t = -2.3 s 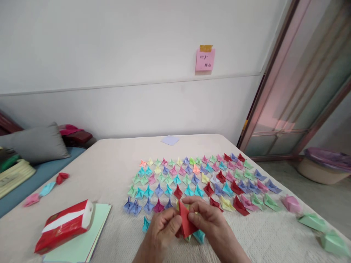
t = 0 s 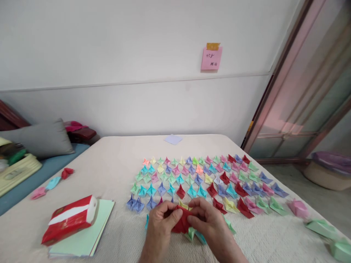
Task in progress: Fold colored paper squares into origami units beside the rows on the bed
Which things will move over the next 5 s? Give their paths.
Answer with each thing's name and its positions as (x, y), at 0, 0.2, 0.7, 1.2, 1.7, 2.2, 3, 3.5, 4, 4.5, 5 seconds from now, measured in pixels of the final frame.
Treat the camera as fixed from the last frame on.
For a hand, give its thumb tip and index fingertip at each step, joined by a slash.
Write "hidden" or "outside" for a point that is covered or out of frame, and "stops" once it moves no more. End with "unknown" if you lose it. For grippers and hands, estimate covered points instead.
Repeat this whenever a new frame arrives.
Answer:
red origami paper: (184, 220) (183, 221) (186, 212) (187, 217) (187, 213) (185, 211) (186, 210) (187, 212) (188, 210) (186, 215) (185, 207)
left hand: (182, 208)/(182, 215) (180, 206)/(178, 218) (183, 210)/(179, 203) (185, 214)/(182, 212) (182, 216)/(184, 216) (180, 215)/(181, 220) (184, 219)/(181, 220) (183, 219)/(180, 222) (187, 218)/(181, 207) (180, 206)/(177, 195) (184, 210)/(172, 189)
right hand: (187, 216)/(188, 209) (187, 217)/(189, 210) (191, 215)/(192, 203) (189, 213)/(194, 215) (191, 216)/(192, 216) (194, 217)/(191, 219) (193, 217)/(195, 212) (190, 210)/(193, 224) (185, 213)/(191, 223) (185, 214)/(189, 224) (187, 208)/(194, 220)

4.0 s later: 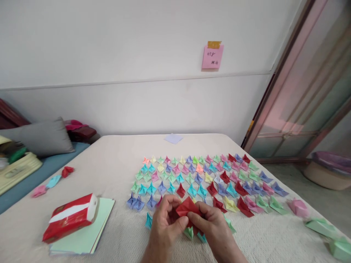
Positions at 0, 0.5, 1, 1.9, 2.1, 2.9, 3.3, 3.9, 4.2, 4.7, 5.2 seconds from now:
red origami paper: (188, 209) (186, 214) (185, 206) (193, 220) (188, 215) (186, 217) (187, 222) (187, 218) (184, 219) (184, 224) (185, 218)
left hand: (187, 217)/(181, 206) (180, 205)/(177, 194) (184, 208)/(172, 188) (190, 217)/(190, 214) (187, 215)/(186, 220) (183, 212)/(182, 214) (183, 217)/(180, 223) (183, 215)/(179, 223) (182, 213)/(178, 221) (178, 214)/(180, 226) (181, 216)/(177, 219)
right hand: (185, 212)/(191, 221) (186, 212)/(189, 223) (187, 207)/(194, 219) (197, 225)/(187, 218) (188, 214)/(192, 218) (188, 214)/(187, 211) (191, 219)/(190, 220) (189, 216)/(188, 215) (190, 216)/(183, 215) (194, 225)/(187, 226) (192, 220)/(189, 230)

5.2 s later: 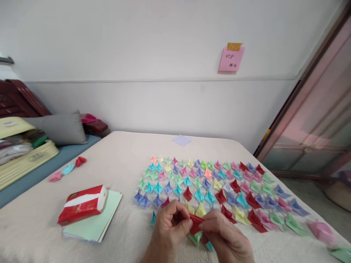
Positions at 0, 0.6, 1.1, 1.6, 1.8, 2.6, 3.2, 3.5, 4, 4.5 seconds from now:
red origami paper: (196, 223) (193, 218) (196, 221) (193, 221) (196, 221) (194, 220) (195, 213) (197, 218) (194, 211) (197, 216)
left hand: (192, 220)/(187, 222) (192, 220)/(188, 218) (192, 214)/(192, 224) (189, 209)/(190, 227) (194, 215)/(194, 221) (186, 209)/(185, 222) (195, 215)/(195, 225) (203, 223)/(204, 231) (193, 213)/(196, 219) (195, 220)/(197, 228)
right hand: (203, 225)/(200, 235) (195, 220)/(193, 224) (198, 220)/(197, 228) (199, 218)/(198, 227) (198, 218)/(197, 229) (201, 214)/(204, 232) (205, 212)/(204, 224) (204, 219)/(203, 223) (207, 221)/(206, 219) (204, 221)/(208, 228)

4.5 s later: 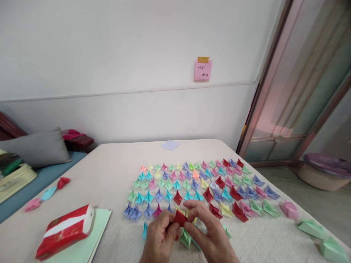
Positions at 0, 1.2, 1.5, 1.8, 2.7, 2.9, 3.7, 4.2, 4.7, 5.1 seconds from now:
red origami paper: (180, 218) (184, 228) (182, 225) (182, 227) (180, 226) (180, 224) (179, 222) (178, 220) (177, 216) (176, 216)
left hand: (179, 222)/(182, 230) (183, 225)/(182, 230) (181, 222)/(179, 226) (182, 224)/(178, 228) (179, 220)/(175, 227) (183, 224)/(178, 221) (181, 221)/(178, 223) (176, 220)/(175, 224) (174, 218)/(176, 217) (175, 217)/(171, 209)
right hand: (186, 222)/(189, 228) (185, 219)/(189, 228) (182, 224)/(190, 228) (180, 226)/(187, 229) (178, 223)/(183, 229) (180, 221)/(186, 223) (180, 222)/(183, 223) (180, 222)/(182, 225) (182, 221)/(179, 223) (179, 224)/(181, 221)

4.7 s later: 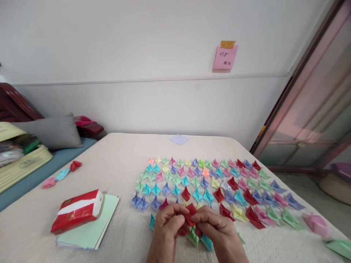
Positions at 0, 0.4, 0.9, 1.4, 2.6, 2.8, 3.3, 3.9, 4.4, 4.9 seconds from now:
red origami paper: (190, 215) (190, 215) (190, 217) (188, 225) (201, 220) (194, 224) (190, 223) (190, 227) (191, 223) (190, 219)
left hand: (185, 216)/(188, 215) (188, 216)/(184, 206) (191, 217)/(184, 201) (185, 220)/(181, 206) (185, 208)/(188, 205) (195, 223)/(193, 219) (187, 220)/(187, 220) (186, 220)/(187, 222) (190, 224)/(188, 220) (192, 221)/(192, 220)
right hand: (195, 221)/(192, 223) (194, 224)/(196, 221) (191, 220)/(198, 234) (190, 228)/(195, 239) (200, 219)/(201, 228) (192, 225)/(196, 231) (189, 220)/(192, 224) (194, 226)/(192, 228) (197, 223)/(193, 216) (195, 221)/(194, 231)

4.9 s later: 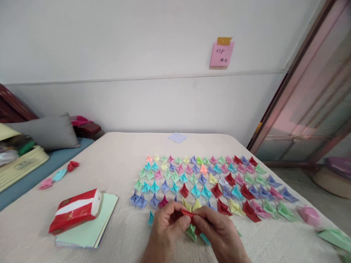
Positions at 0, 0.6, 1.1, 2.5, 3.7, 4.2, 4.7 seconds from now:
red origami paper: (188, 214) (188, 220) (188, 222) (185, 214) (189, 213) (190, 210) (184, 213)
left hand: (189, 216)/(190, 216) (192, 220)/(191, 225) (188, 214)/(187, 229) (183, 206)/(185, 212) (182, 209)/(185, 211) (182, 208)/(180, 197) (178, 207)/(177, 199)
right hand: (193, 216)/(192, 226) (191, 219)/(190, 232) (188, 222)/(191, 239) (193, 220)/(190, 221) (200, 214)/(200, 223) (203, 205)/(204, 211) (195, 214)/(198, 224)

